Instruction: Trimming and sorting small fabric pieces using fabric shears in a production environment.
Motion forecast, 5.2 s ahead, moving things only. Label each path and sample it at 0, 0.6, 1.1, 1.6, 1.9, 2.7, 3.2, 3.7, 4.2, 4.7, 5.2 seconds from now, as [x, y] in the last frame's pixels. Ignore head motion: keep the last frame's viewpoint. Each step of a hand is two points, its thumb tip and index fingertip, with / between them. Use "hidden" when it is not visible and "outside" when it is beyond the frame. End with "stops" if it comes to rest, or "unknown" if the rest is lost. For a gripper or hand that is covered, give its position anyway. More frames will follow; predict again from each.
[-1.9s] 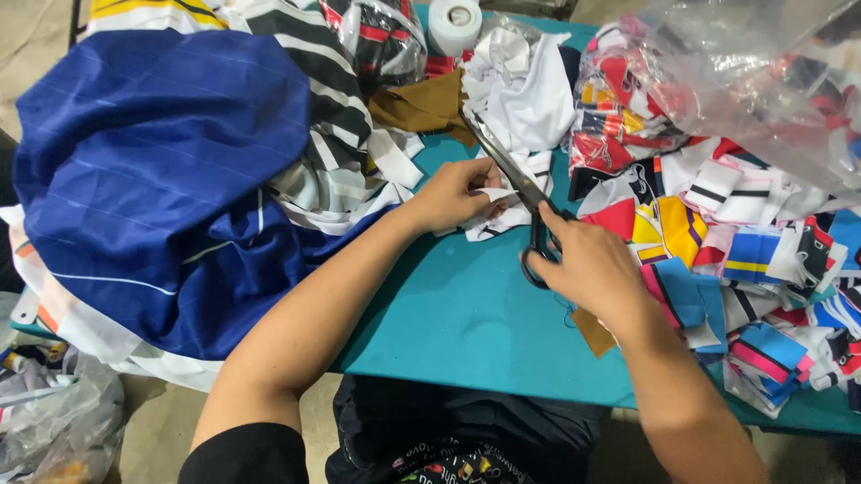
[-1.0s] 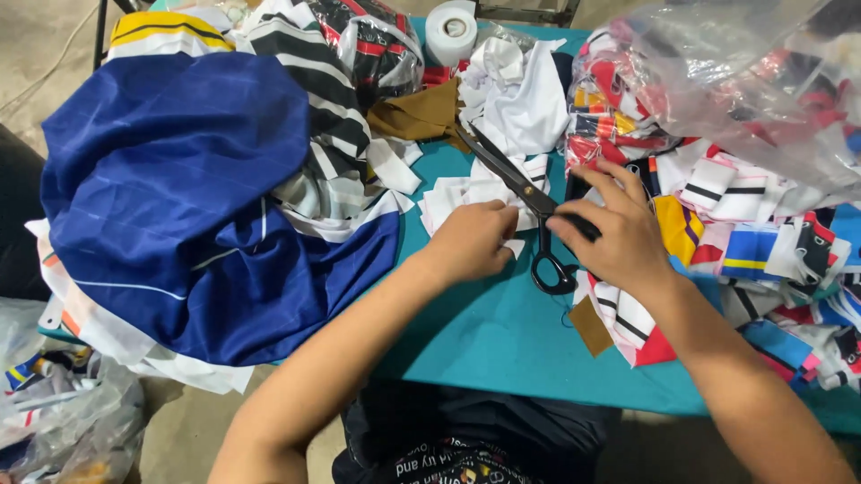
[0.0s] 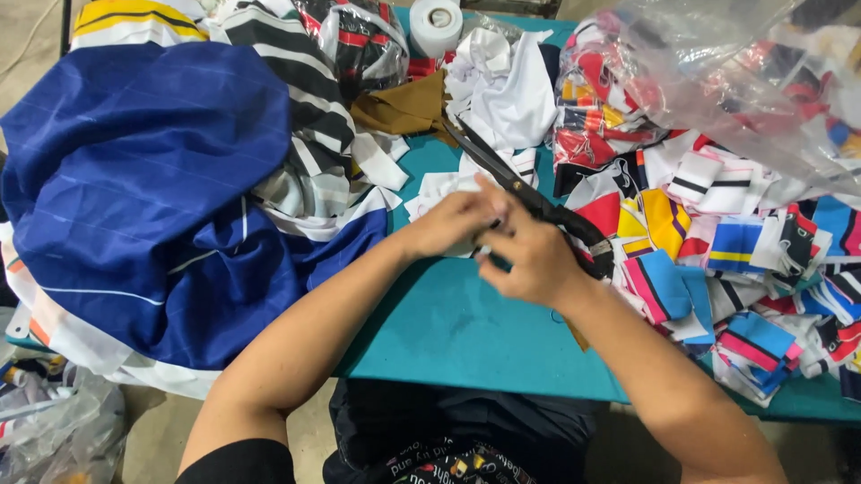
white fabric strip with black stripe: [471, 229] [474, 242] [477, 252] [512, 211] [513, 197] [515, 218] [506, 234] [486, 230] stops
left hand: [504, 218]/[515, 230] [535, 254]/[528, 252] [502, 259]/[503, 236] [519, 174]/[527, 165] [476, 167]/[491, 164] [470, 204]/[461, 238] [490, 206]/[496, 204] [480, 197]/[482, 195] [480, 194]/[481, 193] [481, 205]/[482, 201] [479, 197]/[481, 195]
right hand: [482, 251]/[479, 241] [457, 302]/[466, 258] [553, 202]/[527, 155] [549, 207]/[504, 190] [515, 224]/[504, 223] [508, 218]/[502, 219] [500, 250]/[493, 239] [542, 208]/[530, 155] [550, 210]/[530, 173] [545, 260]/[541, 240] [555, 206]/[524, 179]

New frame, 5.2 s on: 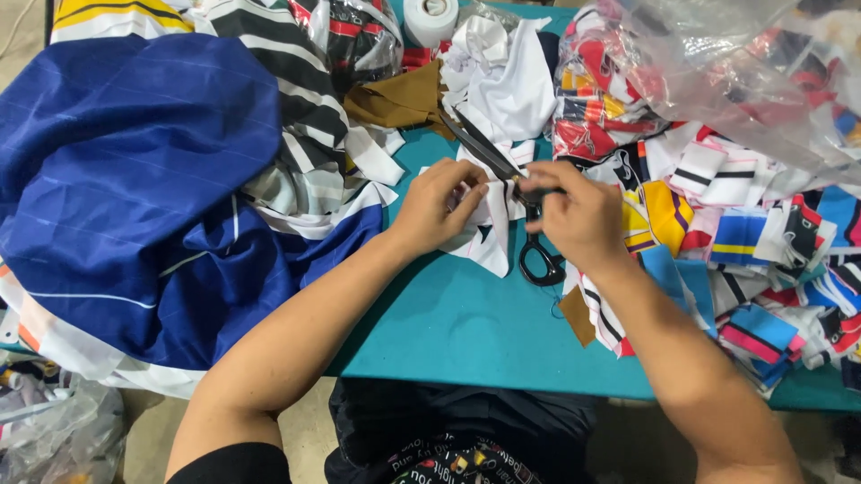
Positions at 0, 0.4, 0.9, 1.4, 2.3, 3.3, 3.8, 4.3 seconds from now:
white fabric strip with black stripe: [491, 226] [491, 226] [490, 227] [492, 217] [503, 217] [547, 184] [500, 204] [533, 161]
left hand: [483, 187]/[485, 184] [483, 184]/[483, 185] [484, 189]/[483, 186] [464, 167]/[466, 167] [465, 165]/[469, 164] [495, 234]/[495, 237] [476, 178]/[477, 169] [488, 194]/[483, 186]
right hand: [562, 196]/[530, 168] [560, 188]/[572, 197] [527, 192]/[555, 213] [507, 244]/[500, 246] [507, 215]/[523, 211] [570, 186]/[561, 173] [493, 210]/[482, 204] [549, 162]/[527, 142]

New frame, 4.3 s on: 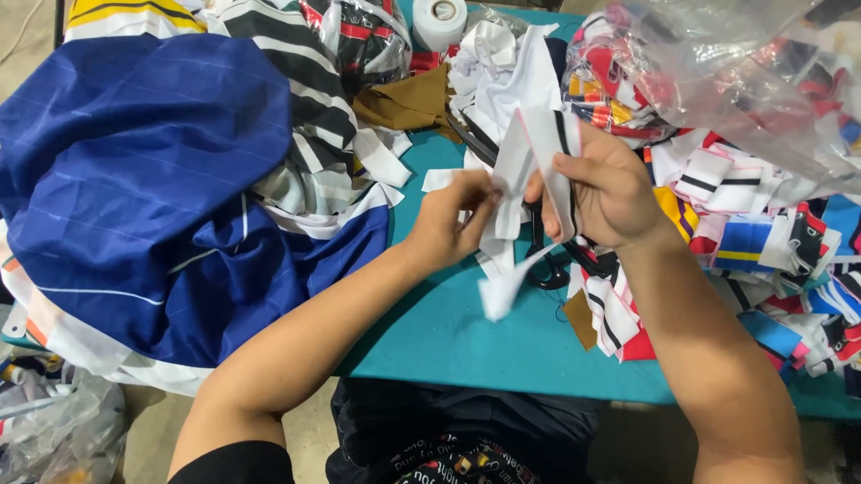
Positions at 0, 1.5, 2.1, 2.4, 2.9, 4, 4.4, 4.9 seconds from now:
white fabric strip with black stripe: [541, 161] [490, 226] [515, 230] [516, 242] [512, 236] [500, 207] [498, 210] [503, 215]
left hand: [495, 194]/[491, 186] [462, 166]/[470, 162] [506, 195]/[503, 162] [514, 208]/[514, 190] [509, 209]/[509, 194] [474, 194]/[484, 189] [452, 194]/[480, 187] [498, 200]/[500, 201]
right hand: [557, 162]/[536, 142] [479, 226]/[495, 240] [506, 202]/[499, 212] [511, 204]/[503, 223] [501, 214]/[497, 216] [509, 211]/[510, 199] [503, 216]/[504, 201] [509, 211]/[510, 204]

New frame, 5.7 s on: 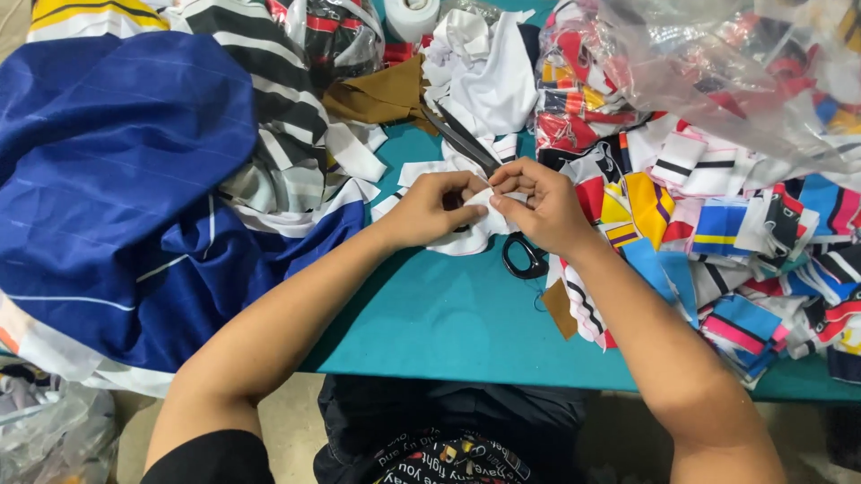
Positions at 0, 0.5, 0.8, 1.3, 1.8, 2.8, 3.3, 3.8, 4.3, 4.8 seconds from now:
white fabric strip with black stripe: [479, 218] [474, 220] [472, 204] [473, 209] [471, 209] [475, 208] [482, 207] [496, 197] [481, 211] [482, 210]
left hand: [482, 210]/[487, 202] [481, 202]/[482, 208] [473, 180]/[481, 180] [476, 187]/[484, 184] [474, 180]/[480, 181] [477, 182]/[482, 182] [478, 186]/[482, 186] [486, 195]/[492, 190] [482, 194]/[482, 186] [483, 192]/[482, 185]
right hand: [494, 193]/[492, 180] [529, 223]/[522, 188] [499, 190]/[492, 169] [531, 215]/[533, 178] [493, 204]/[493, 195] [506, 193]/[492, 194] [501, 190]/[499, 180] [518, 174]/[517, 163] [498, 194]/[494, 191] [491, 199]/[492, 199]

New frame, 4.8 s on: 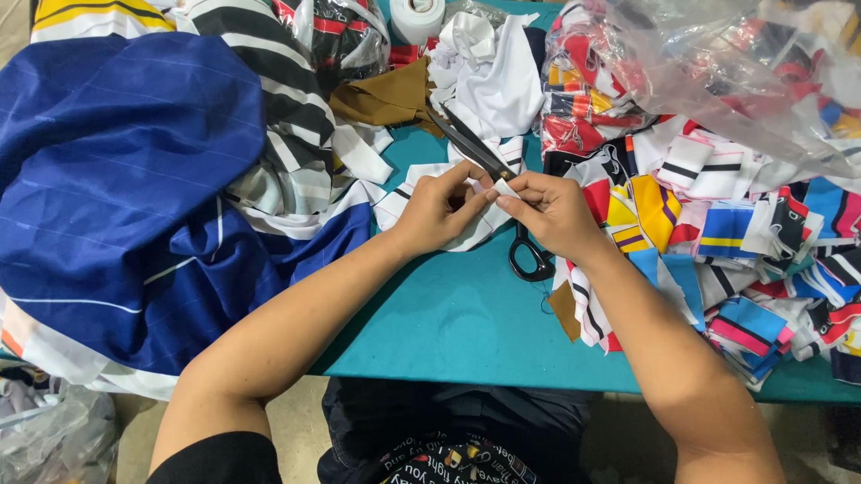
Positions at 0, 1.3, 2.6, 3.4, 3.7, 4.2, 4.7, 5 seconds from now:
white fabric strip with black stripe: [490, 211] [527, 187] [530, 177] [514, 184] [509, 194] [502, 203] [463, 225] [443, 233]
left hand: [491, 193]/[490, 186] [444, 239]/[447, 236] [422, 204]/[421, 201] [425, 236]/[433, 213] [430, 244]/[442, 238] [430, 242]/[444, 240] [428, 232]/[443, 228] [428, 230]/[441, 224]
right hand: [499, 200]/[499, 200] [635, 129]/[624, 130] [647, 132]/[634, 132] [616, 130]/[620, 123] [609, 139]/[610, 132] [581, 149]/[583, 129] [500, 189]/[489, 165] [458, 197]/[454, 176]

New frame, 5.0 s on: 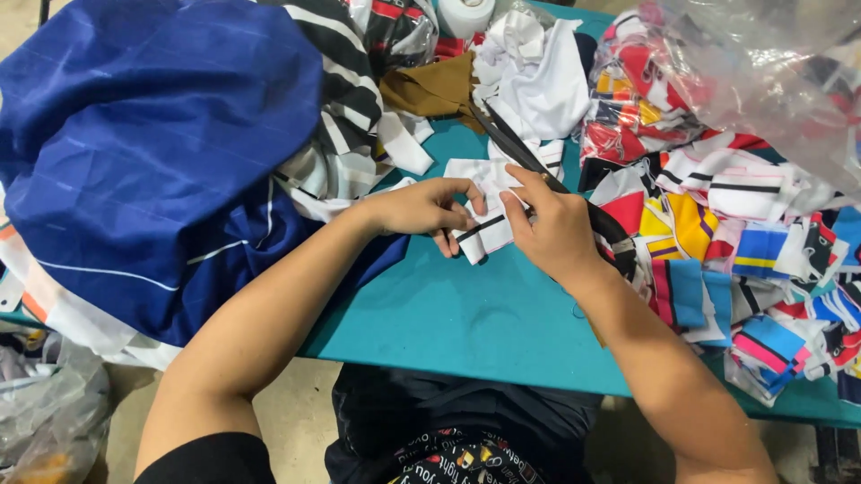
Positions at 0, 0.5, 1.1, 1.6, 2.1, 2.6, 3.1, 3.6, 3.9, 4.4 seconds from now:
white fabric strip with black stripe: [487, 229] [476, 236] [501, 228] [494, 226] [488, 224] [486, 223] [489, 222] [491, 219] [492, 219] [501, 214]
left hand: [473, 224]/[484, 219] [470, 213]/[481, 209] [480, 250]/[491, 227] [477, 243]/[502, 209] [471, 235]/[487, 212] [458, 226]/[479, 212] [467, 222]/[480, 216] [463, 222]/[482, 212] [469, 219]/[482, 213] [477, 216]/[486, 211]
right hand: [506, 194]/[505, 173] [479, 220]/[481, 221] [515, 234]/[485, 195] [490, 228]/[496, 225] [488, 232]/[494, 220] [485, 233]/[495, 225] [494, 229]/[499, 218] [499, 230]/[503, 220] [501, 227]/[505, 219] [519, 213]/[520, 210]

